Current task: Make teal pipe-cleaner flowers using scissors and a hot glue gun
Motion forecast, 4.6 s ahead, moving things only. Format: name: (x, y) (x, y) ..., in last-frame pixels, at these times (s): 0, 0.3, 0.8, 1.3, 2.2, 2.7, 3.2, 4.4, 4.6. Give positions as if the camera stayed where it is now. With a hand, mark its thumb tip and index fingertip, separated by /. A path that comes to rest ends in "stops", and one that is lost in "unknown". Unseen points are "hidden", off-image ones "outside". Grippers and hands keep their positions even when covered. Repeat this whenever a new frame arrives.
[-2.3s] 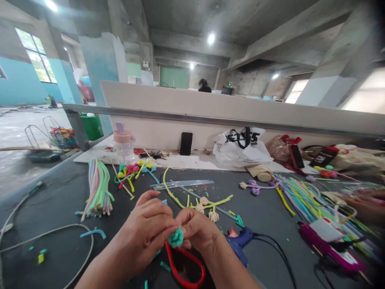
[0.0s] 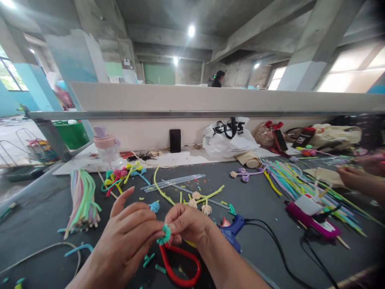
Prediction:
teal pipe-cleaner flower: (165, 235) (165, 234) (166, 237) (164, 265) (168, 264) (167, 255) (165, 259) (165, 240) (165, 237)
left hand: (157, 234)/(166, 230) (157, 232)/(164, 232) (153, 229)/(161, 229) (161, 253)/(162, 265) (163, 253)/(170, 261) (160, 248)/(170, 255) (161, 247)/(166, 257) (161, 233)/(163, 237) (159, 234)/(164, 233)
right hand: (170, 230)/(166, 234) (171, 229)/(167, 233) (174, 231)/(169, 236) (172, 255)/(168, 255) (173, 253)/(166, 253) (173, 247)/(166, 247) (173, 250)/(167, 251) (173, 235)/(169, 237) (173, 234)/(169, 236)

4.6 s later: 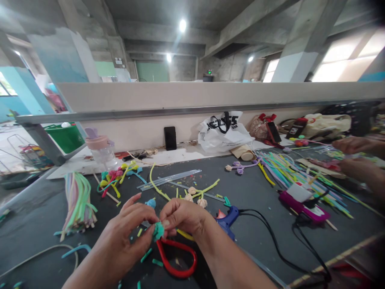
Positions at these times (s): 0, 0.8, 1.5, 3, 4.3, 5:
teal pipe-cleaner flower: (158, 231) (159, 234) (154, 206) stops
left hand: (152, 228)/(157, 227) (147, 229)/(162, 229) (156, 211)/(160, 200) (143, 212)/(153, 208) (150, 210)/(158, 203) (148, 212)/(160, 204)
right hand: (165, 227)/(163, 230) (167, 228)/(161, 229) (159, 202)/(157, 200) (163, 197)/(163, 202) (156, 202)/(160, 204) (158, 203)/(162, 207)

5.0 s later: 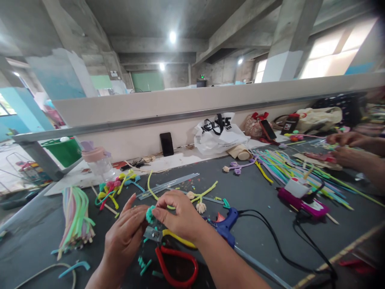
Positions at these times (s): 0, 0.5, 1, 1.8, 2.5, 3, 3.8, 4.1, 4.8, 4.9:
teal pipe-cleaner flower: (151, 215) (151, 216) (149, 212) (148, 209) (148, 211) (143, 206) (145, 198) (147, 197) (145, 200) (143, 200)
left hand: (143, 221)/(155, 212) (146, 221)/(156, 211) (147, 218)/(157, 209) (148, 216)/(155, 208) (148, 217)/(153, 203) (145, 213)/(144, 205) (143, 204)/(149, 197) (144, 205)/(148, 203) (146, 206)/(151, 207) (146, 205)/(152, 203)
right hand: (152, 211)/(156, 215) (161, 203)/(158, 211) (155, 211)/(154, 212) (160, 203)/(154, 191) (149, 209)/(144, 203) (142, 217)/(147, 210) (141, 212)/(147, 223) (145, 209)/(154, 220) (148, 215)/(156, 227) (148, 215)/(155, 227)

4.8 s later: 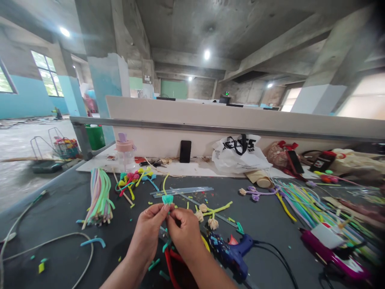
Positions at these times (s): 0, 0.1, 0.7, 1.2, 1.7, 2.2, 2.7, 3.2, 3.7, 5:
teal pipe-cleaner flower: (168, 200) (167, 199) (169, 200) (171, 201) (169, 201) (176, 208) (174, 209) stops
left hand: (171, 206)/(173, 208) (171, 205)/(174, 205) (170, 208)/(171, 208) (173, 209)/(175, 204) (169, 209)/(172, 206) (170, 212)/(177, 209) (163, 211)/(168, 207) (166, 208)/(169, 211) (166, 209)/(167, 213) (164, 210)/(165, 214)
right hand: (168, 215)/(174, 229) (169, 214)/(174, 228) (163, 215)/(171, 228) (169, 216)/(172, 227) (173, 210)/(171, 201) (175, 210)/(170, 206) (181, 209)/(171, 209) (180, 210)/(172, 214) (180, 209)/(172, 216) (173, 213)/(167, 219)

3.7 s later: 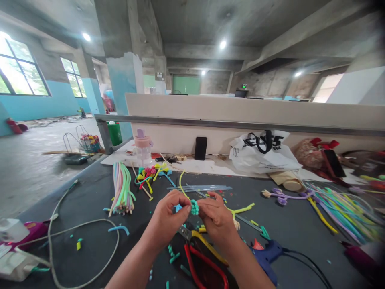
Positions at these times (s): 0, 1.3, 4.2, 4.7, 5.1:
teal pipe-cleaner flower: (194, 208) (193, 208) (183, 214) stops
left hand: (187, 207)/(189, 211) (186, 207)/(187, 212) (185, 216)/(178, 212) (186, 214)/(181, 212) (183, 214)/(179, 218)
right hand: (202, 208)/(193, 215) (195, 211)/(189, 217) (185, 219)/(188, 228) (190, 222)/(188, 227) (192, 223)/(187, 227)

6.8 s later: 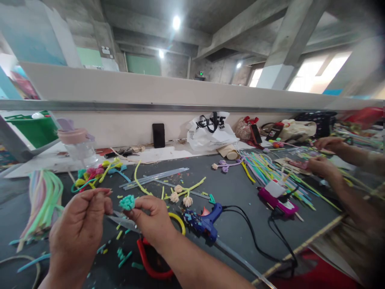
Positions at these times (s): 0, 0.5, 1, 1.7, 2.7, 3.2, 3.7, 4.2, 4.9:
teal pipe-cleaner flower: (127, 203) (130, 201) (133, 203) (135, 199) (132, 197) (130, 204) (138, 199) (129, 203) (133, 227)
right hand: (121, 210)/(123, 216) (126, 206)/(126, 213) (133, 203)/(127, 210) (132, 204)/(124, 208) (131, 203)/(127, 211) (126, 209)/(123, 218) (134, 203)/(129, 205) (132, 211)/(128, 208) (135, 228)/(139, 232)

